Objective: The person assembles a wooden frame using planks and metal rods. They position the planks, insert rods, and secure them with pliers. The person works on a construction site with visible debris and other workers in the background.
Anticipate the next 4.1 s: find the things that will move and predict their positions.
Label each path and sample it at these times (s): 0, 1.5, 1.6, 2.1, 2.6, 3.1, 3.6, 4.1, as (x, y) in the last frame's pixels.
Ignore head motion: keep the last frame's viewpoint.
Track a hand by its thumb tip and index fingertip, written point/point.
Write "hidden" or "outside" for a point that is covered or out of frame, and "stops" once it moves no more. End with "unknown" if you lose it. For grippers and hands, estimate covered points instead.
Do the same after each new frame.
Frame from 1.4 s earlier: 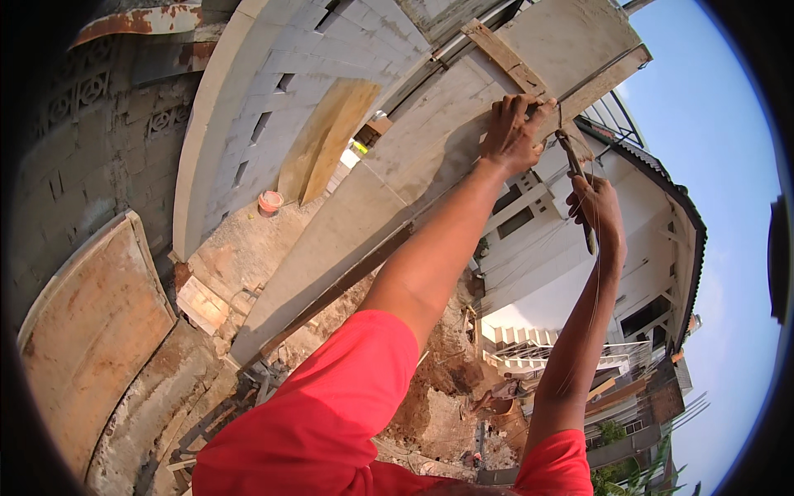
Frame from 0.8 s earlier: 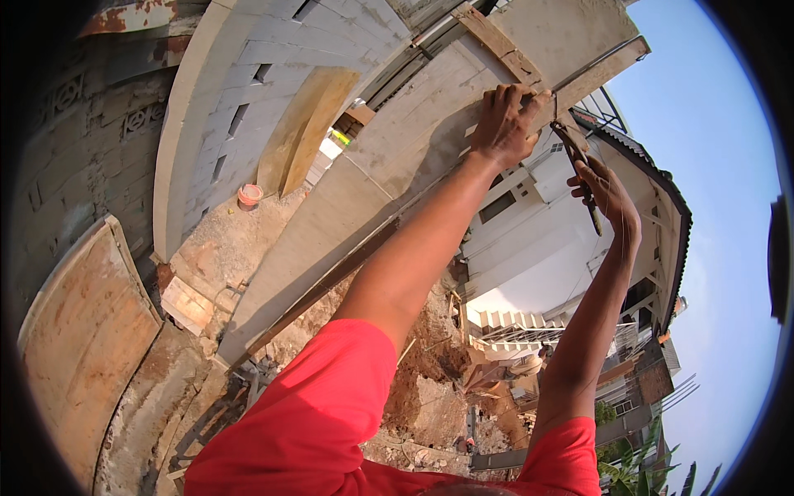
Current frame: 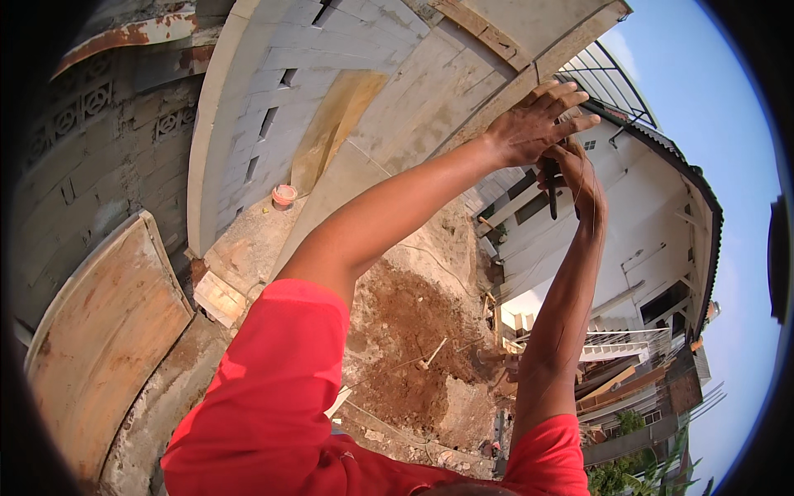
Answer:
long dark metal pincer pliers: (551, 176) (604, 135) (609, 138) (596, 130) (605, 118) (604, 128) (603, 134) (405, 327)
thin metal tie wire: (595, 217) (720, 265) (723, 278) (709, 183) (706, 148) (706, 216) (561, 291) (473, 321)
left hand: (556, 145)/(587, 119) (614, 156)/(614, 145) (605, 163)/(605, 152) (622, 138)/(620, 129) (635, 129)/(630, 121) (630, 156)/(623, 141) (616, 172)/(605, 154) (404, 350)/(397, 319)
right hand: (545, 142)/(547, 149) (665, 148)/(656, 142) (665, 162)/(656, 146) (672, 139)/(661, 159) (675, 124)/(670, 136) (681, 169)/(650, 159) (666, 160)/(650, 166) (464, 299)/(449, 321)

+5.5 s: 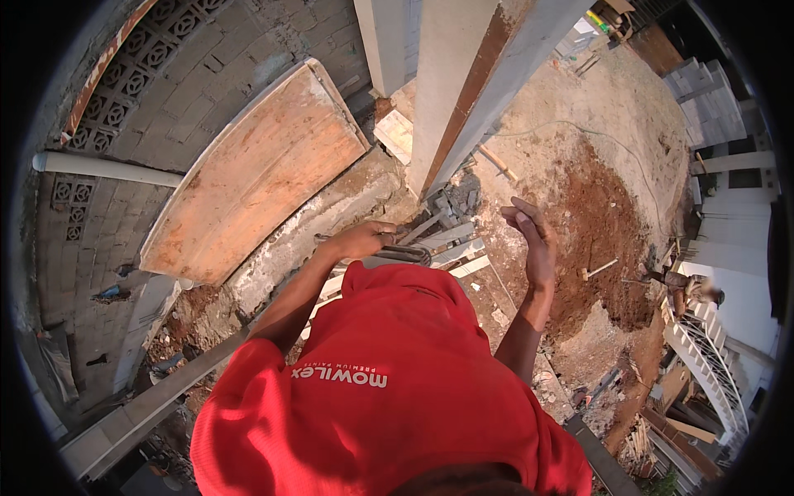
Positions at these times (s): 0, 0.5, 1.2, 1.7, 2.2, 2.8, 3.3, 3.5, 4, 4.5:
long dark metal pincer pliers: (378, 248) (380, 266) (280, 233) (239, 236) (270, 173) (296, 130) (321, 130) (320, 131) (323, 127) (358, 150)
thin metal tie wire: hidden hidden (389, 227) (367, 178) (342, 164) (371, 151) (402, 146) (407, 157) (387, 184) hidden
left hand: (391, 236)/(391, 239) (395, 249)/(400, 256) (263, 226)/(264, 212) (233, 221)/(236, 206) (273, 156)/(285, 145) (311, 113)/(313, 119) (350, 115)/(350, 122) (346, 119)/(347, 125) (351, 118)/(351, 126) (376, 152)/(376, 155)
right hand: (517, 219)/(514, 206) (419, 271)/(413, 270) (407, 235)/(405, 236) (402, 183)/(399, 185) (386, 176)/(382, 177) (394, 176)/(395, 177) (433, 166)/(431, 166) (448, 181)/(443, 187) (436, 210)/(425, 213) (437, 242)/(432, 248)

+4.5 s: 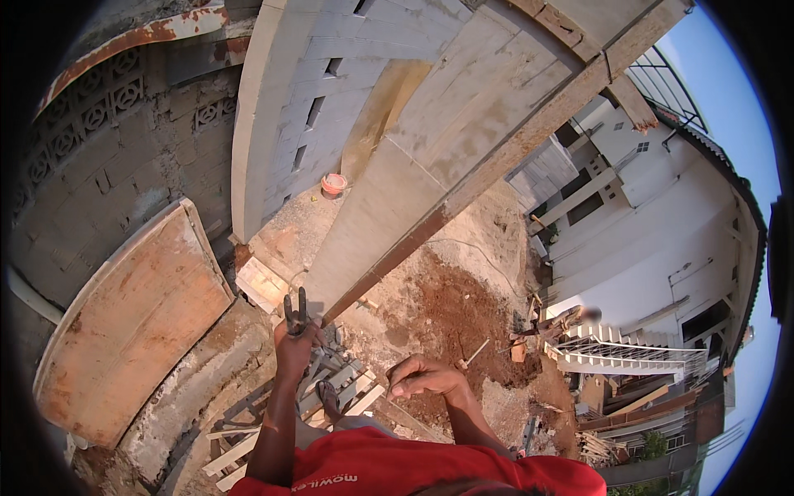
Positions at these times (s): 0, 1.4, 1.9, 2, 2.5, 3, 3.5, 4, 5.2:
long dark metal pincer pliers: (298, 322) (280, 317) (312, 270) (325, 258) (462, 61) (496, 62) (500, 18) (567, 29) (590, 63)
thin metal tie wire: hidden hidden (370, 291) (389, 278) (558, 145) (552, 93) (578, 53) (605, 64) (609, 113)
left hand: (316, 323)/(315, 326) (299, 313)/(298, 315) (340, 266)/(335, 266) (356, 253)/(349, 252) (517, 70)/(481, 56) (543, 70)/(522, 60) (557, 29)/(537, 20) (596, 62)/(586, 51) (604, 81)/(607, 65)
right hand: (393, 388)/(386, 393) (353, 384)/(345, 379) (384, 316)/(375, 304) (406, 302)/(397, 291) (571, 182)/(568, 170) (564, 112)/(555, 97) (601, 86)/(598, 77) (620, 63)/(617, 67) (615, 114)/(608, 89)

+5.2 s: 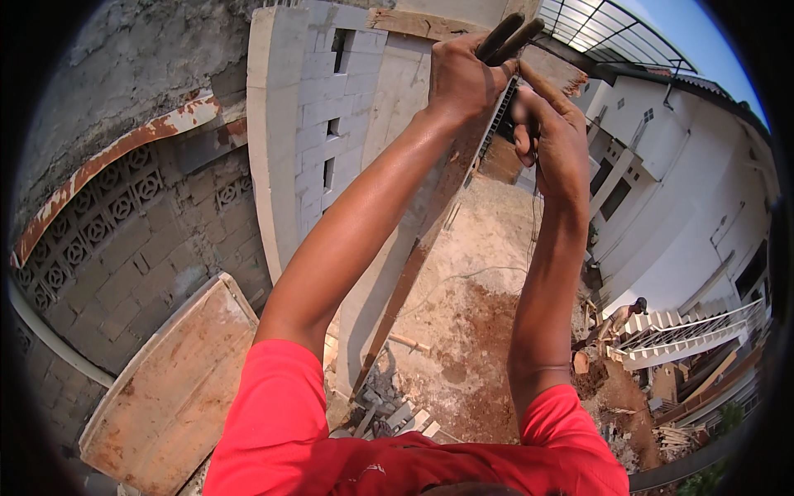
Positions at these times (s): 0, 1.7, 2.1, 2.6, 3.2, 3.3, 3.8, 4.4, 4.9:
long dark metal pincer pliers: (494, 52) (485, 35) (459, 87) (517, 93) (656, 184) (673, 200) (608, 320) (641, 92) (620, 76)
thin metal tie wire: (526, 93) (525, 54) (525, 40) (525, 39) (525, 37) (525, 37) (558, 32) (609, 40) (647, 70)
left hand: (514, 62)/(512, 44) (522, 50)/(510, 42) (491, 77)/(483, 79) (536, 56)/(550, 66) (675, 179)/(667, 160) (692, 218)/(688, 190) (526, 59)/(551, 24) (538, 35)/outside (543, 31)/outside
right hand: (528, 91)/(519, 69) (532, 49)/(536, 60) (538, 46)/(537, 55) (512, 204)/(545, 100) (702, 219)/(692, 183) (716, 236)/(709, 198) (597, 333)/(607, 316) (652, 125)/(638, 119) (624, 81)/(603, 77)

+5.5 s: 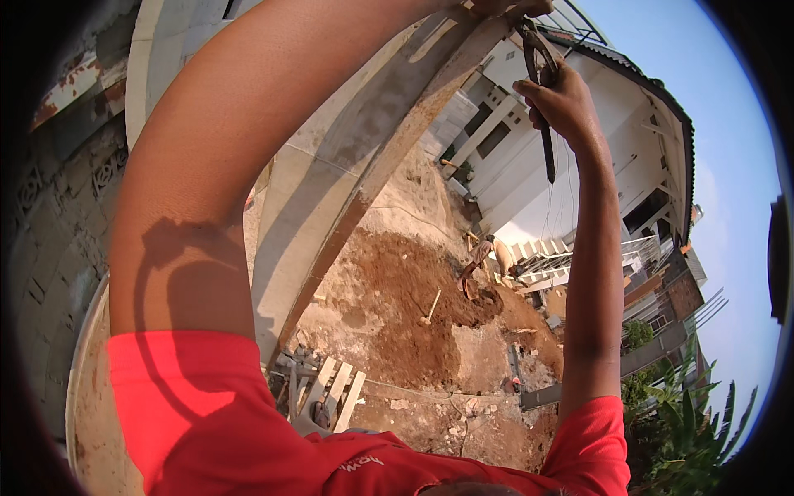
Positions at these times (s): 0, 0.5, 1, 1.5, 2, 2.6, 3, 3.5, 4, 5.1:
long dark metal pincer pliers: (541, 87) (582, 67) (582, 72) (548, 93) (578, 72) (583, 80) (582, 83) (551, 121) (612, 73) (606, 50)
thin metal tie wire: (558, 136) (579, 124) (560, 112) (585, 132) (586, 142) (573, 148) (564, 153) (552, 158) (616, 132) (701, 120)
left hand: (543, 13)/outside (540, 22)/outside (555, 24)/outside (558, 26)/outside (554, 28)/outside (557, 33)/outside (556, 38)/outside (534, 78)/(581, 64) (587, 72)/(591, 61) (566, 60)/(576, 57)
right hand: (519, 84)/(534, 81) (576, 73)/(577, 50) (565, 60)/(564, 61) (529, 63)/(536, 83) (571, 88)/(581, 63) (569, 68)/(570, 77) (556, 64)/(571, 84) (524, 90)/(536, 97) (645, 112)/(648, 102) (690, 67)/(674, 58)

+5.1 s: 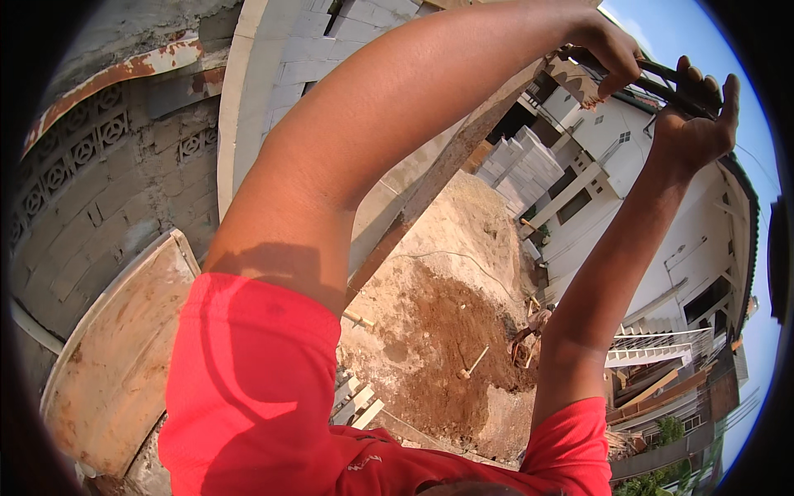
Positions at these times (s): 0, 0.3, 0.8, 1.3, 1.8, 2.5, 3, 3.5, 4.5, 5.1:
long dark metal pincer pliers: (643, 77) (645, 82) (641, 84) (638, 75) (646, 67) (645, 81) (639, 80) (659, 84) hidden (389, 453)
thin metal tie wire: (744, 151) (743, 150) (741, 148) (740, 145) (731, 115) hidden hidden hidden hidden hidden
left hand: (602, 90)/(615, 89) (608, 98)/(615, 91) (608, 94)/(611, 78) (669, 95)/(659, 72) (672, 113)/(657, 93) (643, 120)/(638, 108) (665, 110)/(659, 72) (676, 123)/(667, 94) (390, 237)/(374, 221) (378, 254)/(359, 239)
right hand: (727, 86)/(712, 79) (713, 86)/(710, 101) (707, 89)/(709, 103) (707, 76)/(707, 88) (727, 173)/(731, 166) unknown

